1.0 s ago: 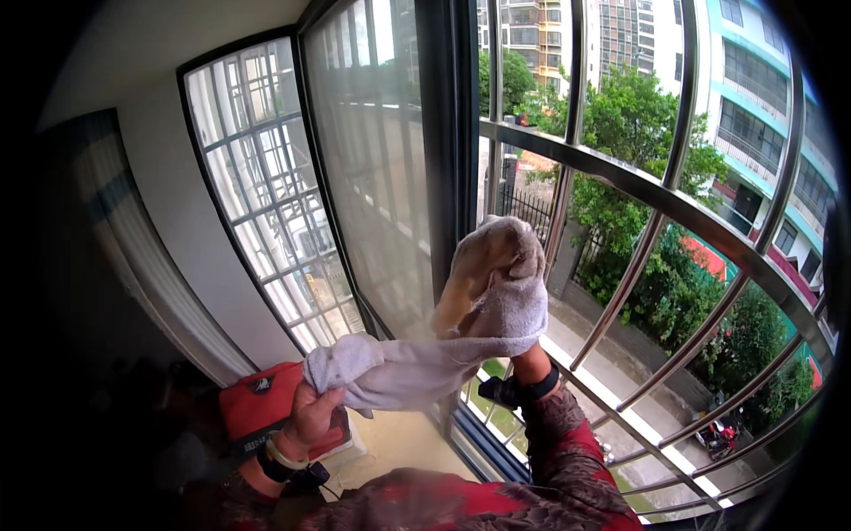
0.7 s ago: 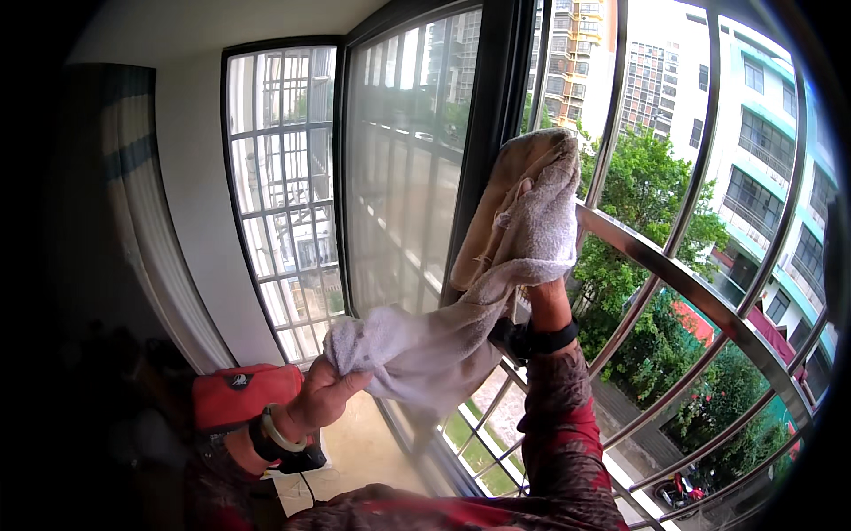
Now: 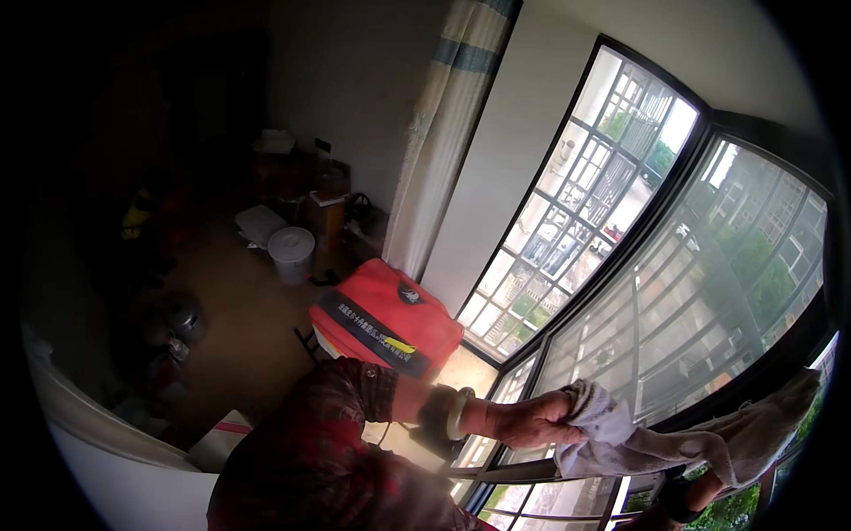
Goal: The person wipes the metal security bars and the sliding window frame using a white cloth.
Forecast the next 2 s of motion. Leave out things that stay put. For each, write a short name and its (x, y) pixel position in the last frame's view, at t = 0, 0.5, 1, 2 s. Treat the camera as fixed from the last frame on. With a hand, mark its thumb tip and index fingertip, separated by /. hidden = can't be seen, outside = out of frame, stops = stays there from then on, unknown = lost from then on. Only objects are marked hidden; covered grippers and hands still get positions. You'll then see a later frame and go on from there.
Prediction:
white cloth: (678, 445) (566, 477) (552, 479) (560, 446)
left hand: (583, 439)/(593, 436) (505, 418)/(515, 410) (505, 409)/(528, 391) (475, 409)/(496, 386)
right hand: (770, 396)/(793, 370) (599, 462)/(616, 451) (591, 472)/(630, 457) (602, 428)/(625, 412)

